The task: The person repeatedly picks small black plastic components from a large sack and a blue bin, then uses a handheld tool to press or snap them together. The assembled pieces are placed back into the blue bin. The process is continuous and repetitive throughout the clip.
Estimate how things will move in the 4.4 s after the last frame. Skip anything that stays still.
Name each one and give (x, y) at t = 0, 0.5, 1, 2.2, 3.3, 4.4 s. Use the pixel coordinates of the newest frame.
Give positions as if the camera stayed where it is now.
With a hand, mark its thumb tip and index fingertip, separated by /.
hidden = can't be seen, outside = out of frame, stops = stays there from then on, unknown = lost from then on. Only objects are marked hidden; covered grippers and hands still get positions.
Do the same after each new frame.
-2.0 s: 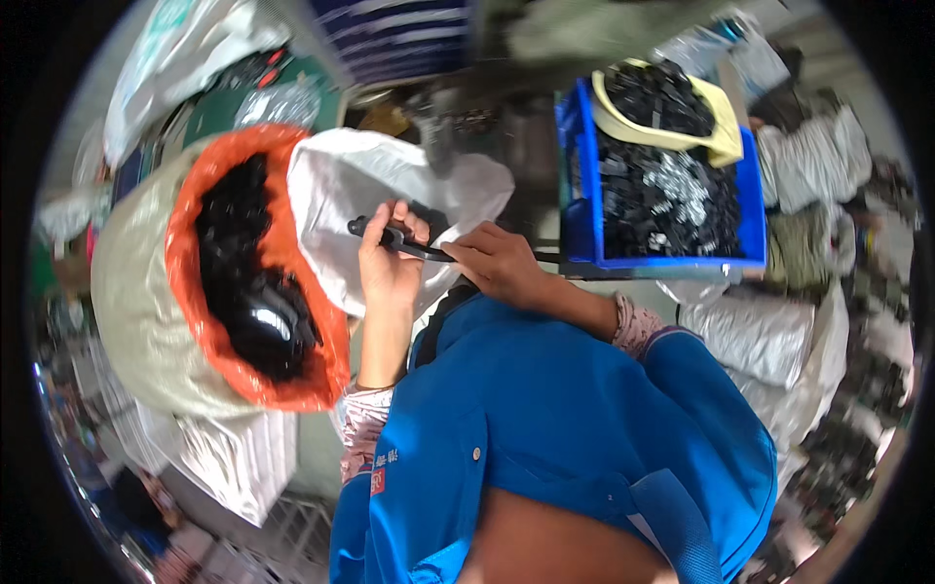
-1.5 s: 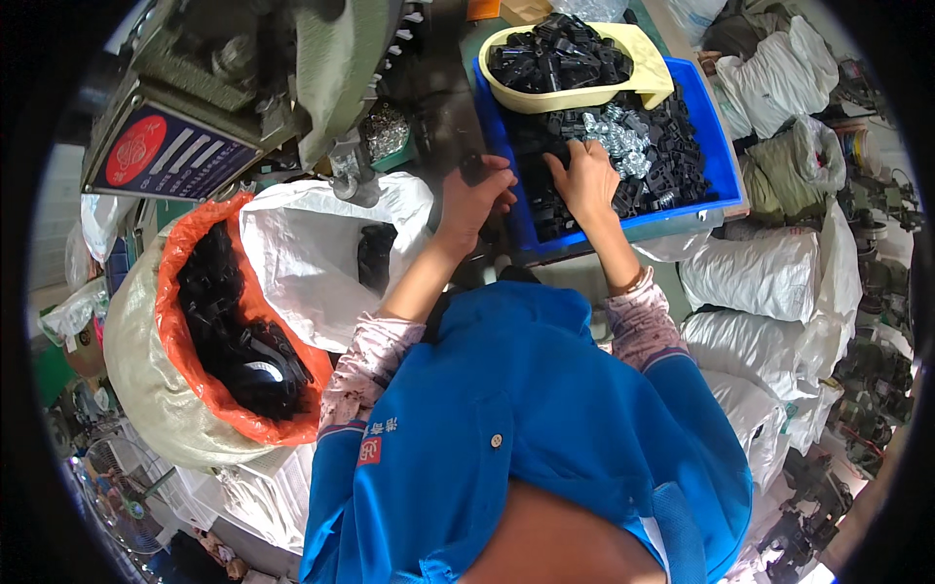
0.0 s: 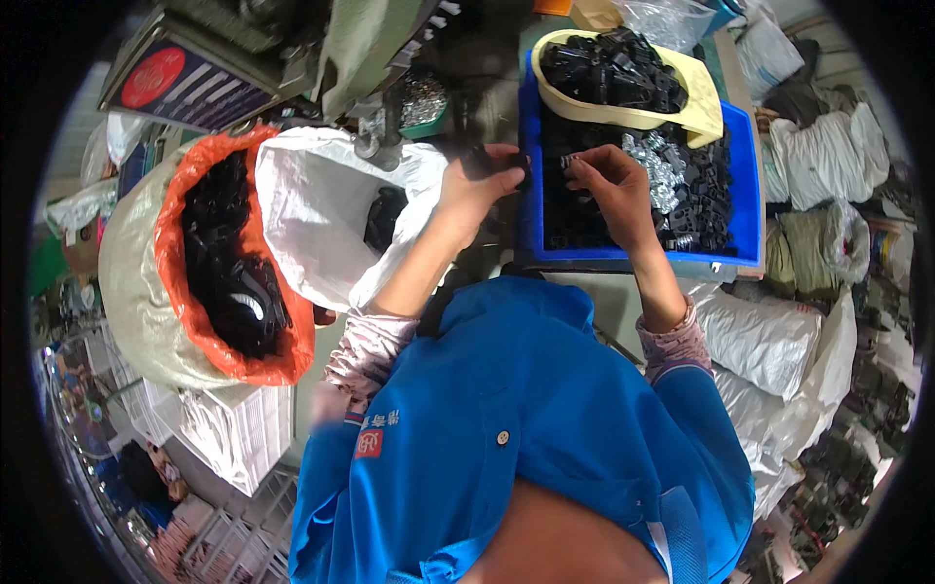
curved black plastic handle: (484, 164) (423, 230) (380, 247) (379, 197) (420, 228) (455, 217)
small metal spring: (568, 162) (433, 180) hidden (406, 175) (428, 172) hidden
small black plastic slider: hidden (425, 179) (392, 207) (421, 163) (431, 152) (471, 161)
left hand: (515, 172)/(514, 157) (405, 180)/(414, 180) (380, 203)/(382, 200) (397, 178)/(396, 170) (428, 204)/(433, 181) (465, 189)/(472, 176)
right hand: (573, 166)/(573, 160) (453, 182)/(442, 173) (407, 222)/(371, 188) (436, 159)/(426, 151) (437, 134)/(433, 131) (482, 150)/(477, 139)

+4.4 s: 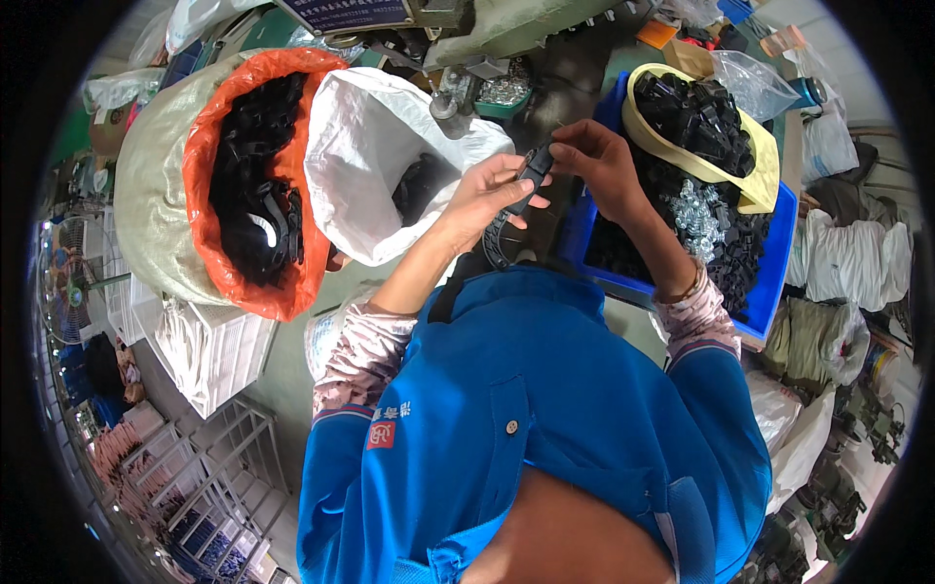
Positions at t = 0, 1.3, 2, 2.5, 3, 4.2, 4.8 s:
curved black plastic handle: (510, 204) (509, 164) (426, 147) (424, 129) (423, 116) (415, 100) (418, 102)
black plastic hinge bracket: hidden (682, 103) (475, 132) (467, 118) (464, 113) (461, 95) (465, 95)
left hand: (530, 181)/(538, 170) (530, 170)/(510, 178) (433, 162)/(410, 165) (420, 147)/(429, 114) (412, 134)/(398, 125) (417, 115)/(410, 101) (418, 116)/(411, 102)
right hand: (556, 149)/(552, 138) (699, 90)/(686, 81) (486, 137)/(486, 124) (463, 129)/(463, 115) (456, 123)/(456, 105) (510, 86)/(509, 69) (503, 82)/(507, 64)

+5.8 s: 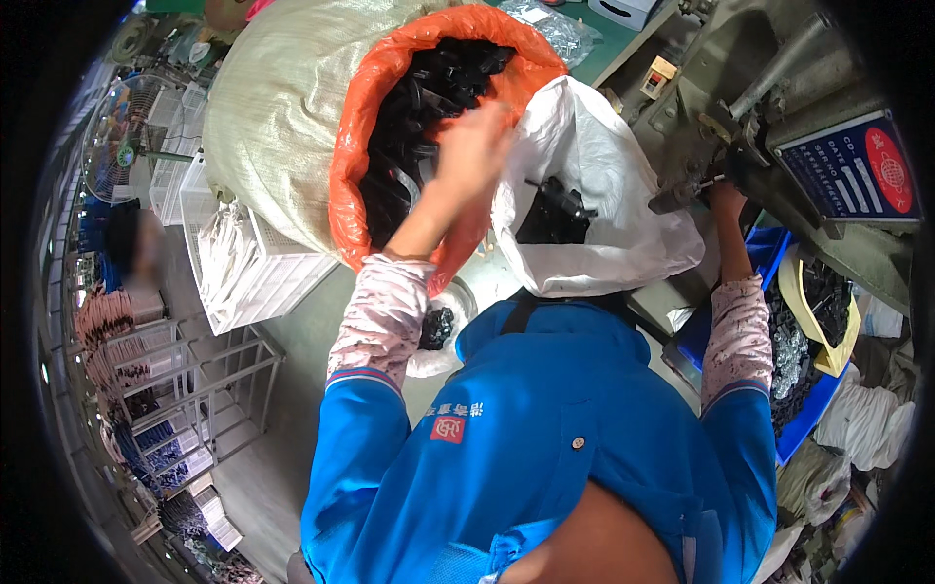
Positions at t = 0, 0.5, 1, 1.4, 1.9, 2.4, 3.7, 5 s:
curved black plastic handle: hidden hidden (458, 162) (644, 237) (750, 294) (769, 317) (738, 281) (724, 274)
small metal spring: hidden hidden hidden hidden (792, 348) (779, 352) (751, 321) (750, 305)
small black plastic slider: hidden hidden hidden hidden hidden hidden (723, 357) (761, 324)
left hand: (516, 135)/(511, 107) (419, 125)/(403, 101) (477, 193)/(473, 177) (650, 276)/(656, 251) (764, 325)/(764, 313) (774, 351)/(779, 339) (747, 319)/(749, 312) (745, 308)/(747, 296)
right hand: (712, 168)/(724, 159) (719, 202)/(716, 195) (695, 184)/(696, 176) (709, 233)/(718, 222) (789, 344)/(797, 345) (785, 359)/(778, 350) (724, 362)/(727, 357) (768, 338)/(766, 320)

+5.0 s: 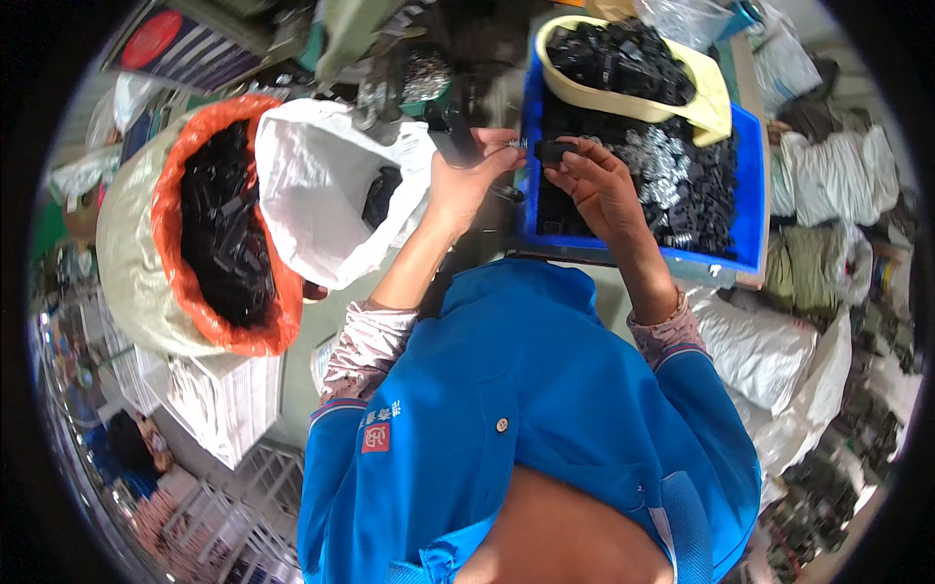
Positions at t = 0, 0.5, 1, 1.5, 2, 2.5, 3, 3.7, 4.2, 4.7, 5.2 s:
curved black plastic handle: (459, 143) (386, 183) (378, 176) (420, 183) (440, 182) (445, 183) (461, 173) (454, 158) (406, 161) (363, 157) (345, 121)
small metal spring: (519, 145) (425, 163) (425, 170) (445, 133) hidden hidden hidden hidden hidden hidden hidden
small black plastic slider: (554, 150) (446, 152) (442, 158) (461, 115) (458, 135) (459, 147) hidden hidden hidden hidden hidden
black plastic hinge bracket: hidden hidden hidden hidden hidden hidden hidden (635, 31) (454, 125) (404, 127) (376, 103)
left hand: (512, 152)/(512, 140) (424, 168)/(418, 157) (416, 169)/(420, 166) (409, 180)/(418, 166) (432, 184)/(437, 170) (454, 184)/(448, 164) (472, 173)/(458, 176) (467, 163)/(450, 172) (420, 176)/(401, 182) (366, 177)/(346, 186) (339, 144)/(337, 122)
right hand: (572, 157)/(559, 143) (462, 157)/(453, 147) (455, 158)/(442, 148) (476, 110)/(471, 104) (469, 123)/(466, 116) (473, 143)/(468, 139) (548, 117)/(537, 106) (632, 30)/(622, 13) (463, 132)/(451, 115) (406, 141)/(392, 124) (374, 120)/(369, 99)

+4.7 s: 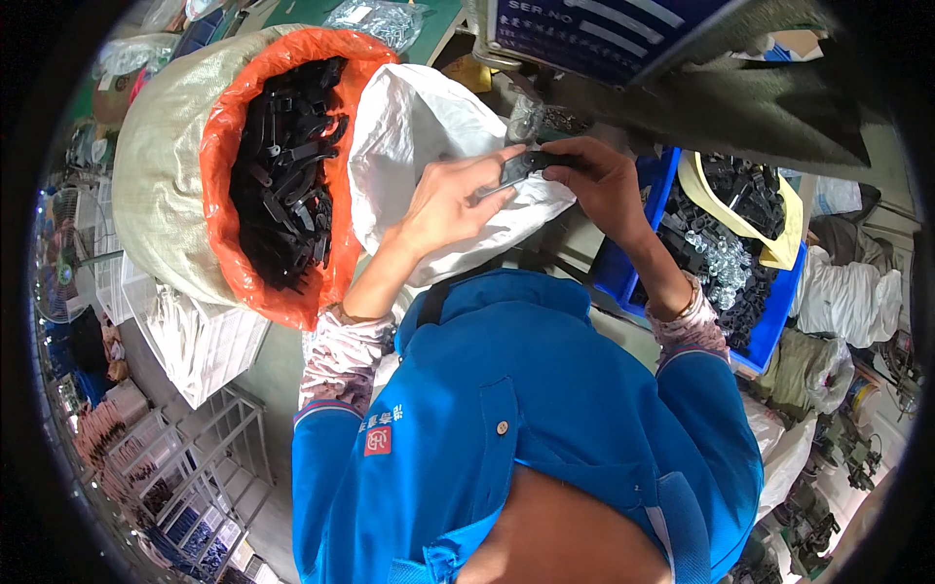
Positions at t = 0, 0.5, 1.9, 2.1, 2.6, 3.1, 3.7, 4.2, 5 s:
curved black plastic handle: (508, 172) (509, 128) (427, 154) hidden hidden hidden hidden hidden hidden
curved black plastic handle: hidden hidden hidden hidden (283, 154) (349, 170) (458, 213) (558, 236) (623, 249)
black plastic hinge bracket: (558, 161) (551, 128) (465, 174) hidden hidden hidden hidden hidden hidden
left hand: (503, 194)/(480, 194) (492, 149)/(500, 125) (379, 143)/(372, 121) (306, 149)/(307, 131) (289, 154)/(275, 138) (308, 147)/(327, 128) (458, 167)/(471, 154) (585, 207)/(585, 201) (647, 229)/(650, 215)
right hand: (554, 174)/(547, 152) (542, 144)/(546, 120) (588, 108)/(592, 91) (592, 119)/(594, 102) (576, 111)/(575, 96) (575, 107)/(577, 99) (514, 114)/(514, 106) (675, 218)/(688, 208) (693, 238)/(698, 231)

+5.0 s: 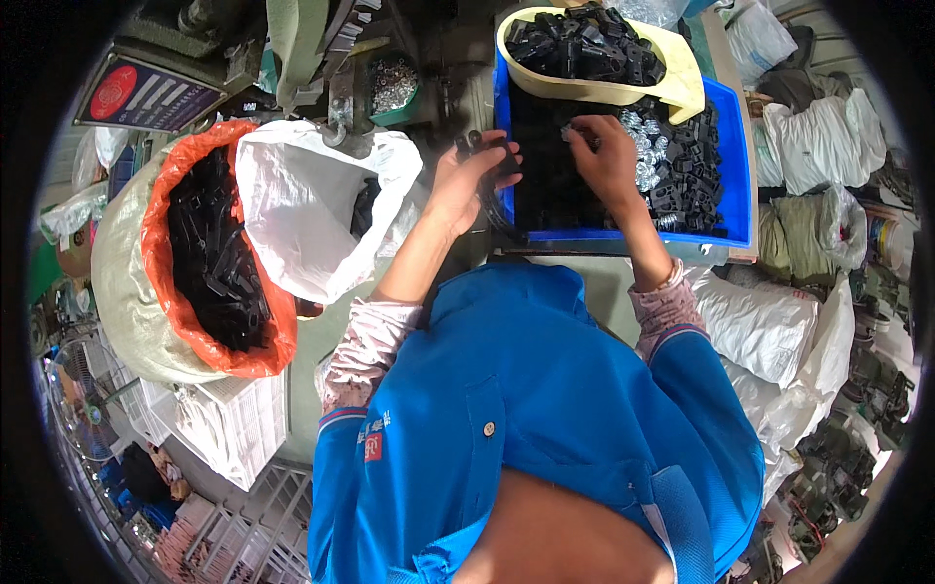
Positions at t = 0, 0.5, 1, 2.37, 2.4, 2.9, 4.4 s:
curved black plastic handle: (489, 182) (533, 143) (502, 141) (386, 186) (382, 187) (400, 188) (382, 191)
small metal spring: (568, 133) (573, 147) (536, 140) (425, 151) (420, 151) hidden hidden
left hand: (501, 150)/(503, 136) (567, 157)/(555, 139) (529, 141)/(524, 133) (422, 180)/(408, 159) (422, 181)/(408, 160) (425, 177)/(408, 161) (398, 174)/(388, 168)
right hand: (571, 134)/(574, 125) (583, 151)/(575, 145) (595, 146)/(589, 129) (432, 142)/(426, 139) (429, 145)/(424, 141) (429, 159)/(419, 156) (439, 159)/(427, 151)

